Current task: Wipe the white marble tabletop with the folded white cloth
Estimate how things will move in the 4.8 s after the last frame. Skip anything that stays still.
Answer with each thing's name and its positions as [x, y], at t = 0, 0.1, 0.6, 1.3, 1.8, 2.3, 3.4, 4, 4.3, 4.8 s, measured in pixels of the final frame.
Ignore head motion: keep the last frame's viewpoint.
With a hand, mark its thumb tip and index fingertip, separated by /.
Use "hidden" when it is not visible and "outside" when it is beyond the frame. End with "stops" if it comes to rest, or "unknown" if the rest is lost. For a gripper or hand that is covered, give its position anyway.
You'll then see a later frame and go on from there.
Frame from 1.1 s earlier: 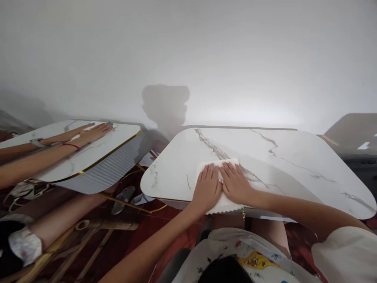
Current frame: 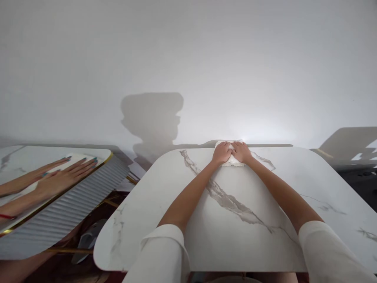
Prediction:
folded white cloth: [231, 153] [231, 153] [228, 173] [248, 232] [254, 187] [245, 156] [257, 228] [276, 193] [271, 171] [262, 155]
left hand: [229, 149]/[232, 146] [229, 149]/[232, 146] [227, 170]/[230, 160] [245, 224]/[243, 201] [251, 180]/[253, 172] [243, 151]/[245, 148] [251, 220]/[252, 197] [272, 184]/[273, 174] [265, 163]/[267, 157] [261, 151]/[262, 146]
right hand: [233, 149]/[231, 144] [233, 149]/[231, 144] [230, 170]/[228, 159] [252, 224]/[244, 203] [257, 180]/[252, 169] [247, 151]/[244, 145] [260, 219]/[252, 199] [277, 185]/[271, 172] [270, 164]/[265, 155] [265, 151]/[261, 145]

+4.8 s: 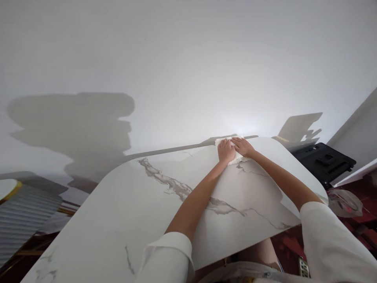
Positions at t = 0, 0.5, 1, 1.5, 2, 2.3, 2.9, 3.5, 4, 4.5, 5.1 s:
folded white cloth: [232, 149] [235, 172] [272, 210] [260, 163] [247, 147] [247, 152] [285, 198] [275, 158] [263, 143] [273, 147] [303, 182]
left hand: [231, 146]/[232, 141] [233, 167]/[235, 158] [269, 203]/[261, 184] [258, 159]/[257, 150] [245, 142]/[247, 137] [248, 148]/[248, 143] [284, 193]/[278, 177] [279, 153]/[274, 145] [264, 140]/[261, 134] [275, 144]/[269, 137] [308, 179]/[299, 166]
right hand: [235, 145]/[230, 140] [238, 166]/[234, 157] [272, 201]/[260, 185] [261, 157]/[255, 150] [249, 142]/[244, 137] [250, 148]/[246, 141] [285, 189]/[275, 176] [278, 151]/[271, 145] [262, 138]/[258, 134] [273, 142]/[267, 137] [307, 175]/[297, 165]

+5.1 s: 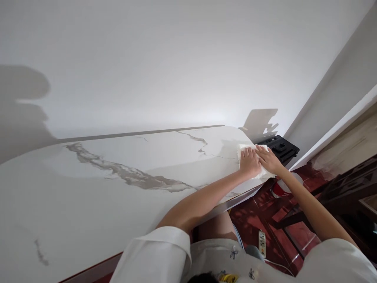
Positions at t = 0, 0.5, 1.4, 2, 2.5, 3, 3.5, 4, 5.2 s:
folded white cloth: [256, 163] [199, 199] outside [69, 155] [46, 182] outside [72, 195] [87, 154] [70, 244]
left hand: [258, 159]/[253, 150] [199, 195]/[202, 176] outside [55, 148]/[70, 140] [28, 176]/[53, 160] outside [56, 190]/[74, 170] [76, 149]/[89, 140] [57, 239]/[69, 210]
right hand: [258, 157]/[253, 150] [204, 190]/[203, 174] outside [59, 148]/[66, 141] [30, 175]/[51, 157] outside [62, 190]/[70, 170] [81, 149]/[87, 138] [65, 236]/[65, 211]

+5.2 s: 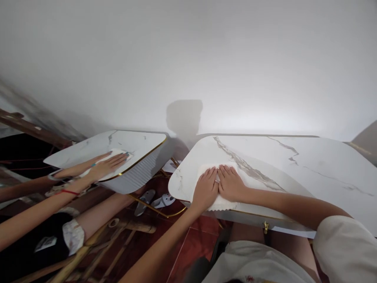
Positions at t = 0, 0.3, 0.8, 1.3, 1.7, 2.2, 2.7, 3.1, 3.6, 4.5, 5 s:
folded white cloth: [217, 187] [231, 169] [231, 141] [230, 141] [227, 164] [248, 188] [250, 151] [245, 141] [244, 145] [268, 188] [266, 148]
left hand: [214, 181]/[217, 169] [227, 163]/[229, 154] [229, 138]/[232, 134] [229, 138]/[233, 135] [225, 161]/[229, 153] [246, 183]/[246, 168] [247, 147]/[248, 140] [243, 137]/[245, 135] [243, 142]/[245, 136] [266, 182]/[266, 167] [265, 144]/[265, 139]
right hand: [218, 182]/[217, 169] [231, 164]/[229, 154] [232, 138]/[231, 133] [232, 138]/[232, 134] [228, 162]/[229, 152] [249, 183]/[244, 169] [250, 148]/[248, 141] [246, 137]/[244, 132] [246, 142]/[245, 136] [271, 183]/[263, 168] [268, 145]/[264, 138]

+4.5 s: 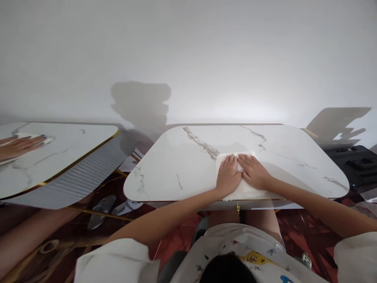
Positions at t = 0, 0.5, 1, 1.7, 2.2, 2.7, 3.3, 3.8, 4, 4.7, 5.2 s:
folded white cloth: [239, 175] [239, 138] [235, 130] [232, 157] [255, 178] [251, 143] [245, 130] [243, 145] [243, 163] [281, 167] [263, 136]
left hand: [237, 170]/[238, 156] [237, 133]/[238, 128] [235, 126]/[237, 124] [233, 153]/[234, 144] [252, 173]/[253, 158] [250, 138]/[251, 132] [246, 126]/[247, 123] [243, 142]/[244, 135] [243, 160]/[244, 149] [282, 161]/[279, 150] [263, 129]/[262, 125]
right hand: [242, 170]/[235, 157] [240, 134]/[237, 128] [238, 127]/[234, 122] [235, 153]/[233, 144] [258, 172]/[251, 159] [253, 139]/[248, 132] [248, 126]/[245, 122] [245, 142]/[243, 135] [246, 160]/[242, 149] [283, 162]/[275, 151] [264, 131]/[259, 125]

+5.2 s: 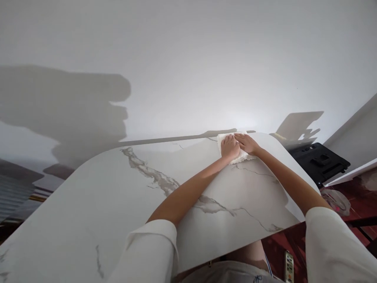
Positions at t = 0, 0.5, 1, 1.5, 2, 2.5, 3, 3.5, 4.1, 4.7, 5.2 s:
folded white cloth: [237, 148] [232, 142] [234, 183] [277, 206] [267, 160] [253, 140] [253, 149] [275, 193] [282, 158] [243, 143] [174, 150]
left hand: [236, 141]/[235, 136] [232, 138]/[232, 133] [235, 176]/[232, 164] [280, 201]/[269, 181] [268, 155]/[264, 146] [254, 134]/[252, 131] [255, 145]/[253, 137] [275, 185]/[269, 169] [283, 151]/[280, 143] [241, 135]/[243, 131] [168, 141]/[173, 141]
right hand: [237, 142]/[232, 136] [234, 138]/[230, 132] [237, 177]/[229, 164] [279, 200]/[267, 182] [267, 155]/[260, 146] [253, 137]/[248, 130] [253, 145]/[249, 137] [276, 188]/[268, 171] [282, 152]/[276, 144] [243, 138]/[241, 131] [172, 144]/[174, 136]

